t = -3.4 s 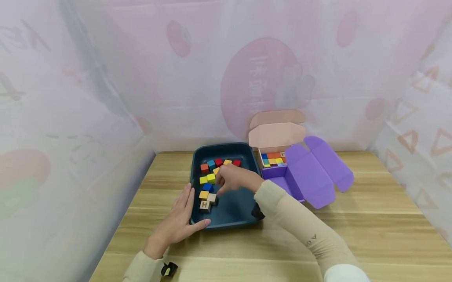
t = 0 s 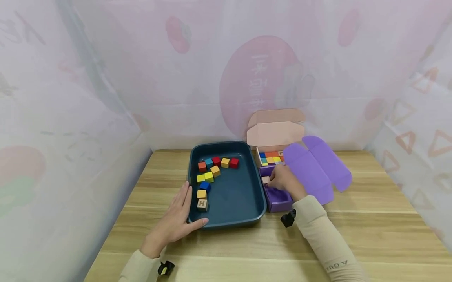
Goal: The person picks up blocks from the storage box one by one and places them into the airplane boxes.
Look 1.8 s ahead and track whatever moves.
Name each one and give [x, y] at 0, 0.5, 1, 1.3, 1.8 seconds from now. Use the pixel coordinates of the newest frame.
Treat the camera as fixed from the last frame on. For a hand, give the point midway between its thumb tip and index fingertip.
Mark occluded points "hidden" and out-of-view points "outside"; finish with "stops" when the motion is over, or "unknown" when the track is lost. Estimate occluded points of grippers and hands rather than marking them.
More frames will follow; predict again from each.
right hand: [264, 185] [261, 182] [261, 181] [258, 173] [229, 163]

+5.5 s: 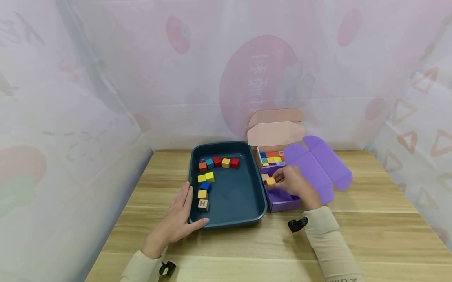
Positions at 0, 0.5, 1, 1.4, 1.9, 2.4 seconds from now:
right hand: [264, 183] [263, 185] [263, 184] [262, 177] [241, 173] [210, 189]

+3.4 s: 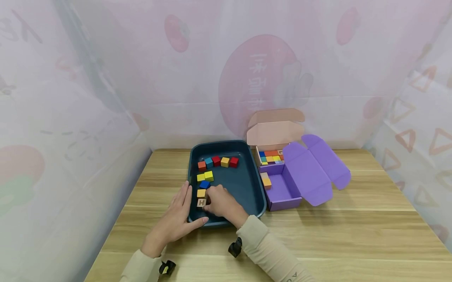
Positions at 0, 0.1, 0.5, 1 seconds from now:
wooden block with letter H: [202, 203] [202, 203] [210, 200] [231, 187]
right hand: [198, 205] [198, 205] [205, 201] [227, 188]

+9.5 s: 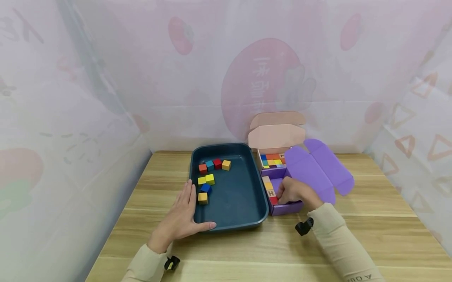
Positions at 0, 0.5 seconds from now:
right hand: [272, 202] [263, 184]

